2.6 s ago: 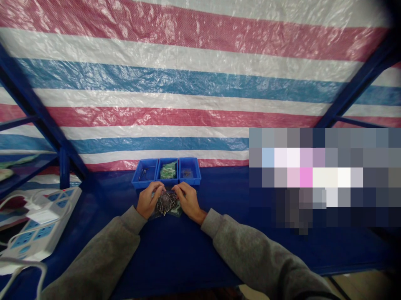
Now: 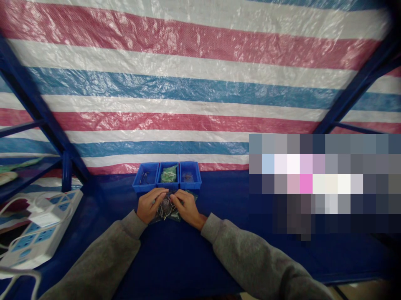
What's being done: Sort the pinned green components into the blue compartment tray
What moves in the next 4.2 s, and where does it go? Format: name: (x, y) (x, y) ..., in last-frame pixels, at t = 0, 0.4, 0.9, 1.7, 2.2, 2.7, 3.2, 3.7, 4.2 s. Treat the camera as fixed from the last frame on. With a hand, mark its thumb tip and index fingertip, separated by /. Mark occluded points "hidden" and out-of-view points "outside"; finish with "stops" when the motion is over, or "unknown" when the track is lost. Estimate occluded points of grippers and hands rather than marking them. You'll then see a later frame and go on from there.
right hand: (173, 196)/(173, 206) (173, 197)/(173, 206) (175, 195)/(173, 203) (171, 199)/(169, 199) (176, 194)/(172, 194) (175, 194)/(170, 193) (178, 194)/(172, 191) (175, 195)/(172, 197) (174, 195)/(172, 195)

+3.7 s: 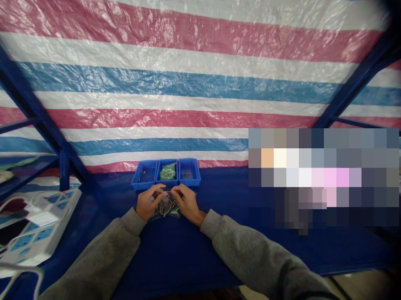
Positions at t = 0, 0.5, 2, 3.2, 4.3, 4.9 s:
left hand: (165, 194)/(165, 188) (164, 192)/(164, 193) (161, 191)/(162, 190) (163, 192)/(166, 189) (163, 193)/(166, 192) (147, 178)/(146, 177)

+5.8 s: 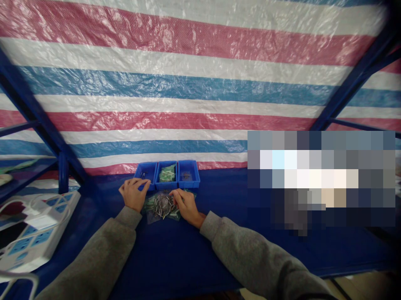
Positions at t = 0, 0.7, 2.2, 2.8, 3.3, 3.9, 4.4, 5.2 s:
left hand: (150, 182)/(149, 182) (169, 213)/(172, 202) (161, 191)/(164, 190) (163, 193)/(164, 190) (167, 197)/(167, 198) stops

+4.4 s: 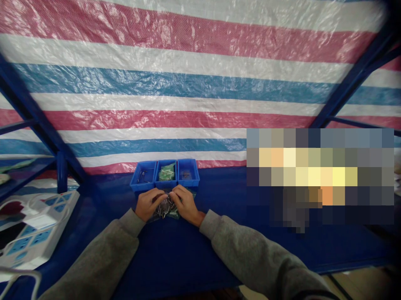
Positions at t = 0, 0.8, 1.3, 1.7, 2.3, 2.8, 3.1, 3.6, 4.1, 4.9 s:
left hand: (166, 196)/(165, 197) (164, 195)/(166, 197) (160, 192)/(165, 186) (159, 191)/(163, 186) (161, 192)/(166, 184) (161, 192)/(165, 194) (162, 194)/(167, 190) (164, 195)/(163, 191) (164, 195)/(164, 189) (162, 194)/(162, 199)
right hand: (172, 193)/(172, 202) (172, 194)/(171, 200) (174, 191)/(171, 199) (174, 192)/(171, 199) (174, 192)/(171, 199) (173, 192)/(171, 199) (174, 191)/(171, 199) (171, 194)/(169, 192) (172, 194)/(170, 197) (169, 196)/(167, 196)

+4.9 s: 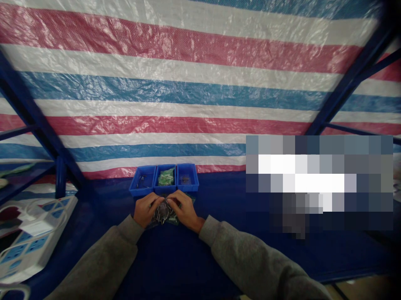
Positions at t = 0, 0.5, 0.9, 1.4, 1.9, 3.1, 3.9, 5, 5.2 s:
left hand: (162, 199)/(161, 204) (160, 197)/(163, 198) (161, 198)/(163, 197) (160, 198)/(162, 202) (163, 200)/(160, 209) (161, 198)/(166, 194) (162, 199)/(164, 195) (163, 199)/(163, 202) (162, 199)/(163, 202)

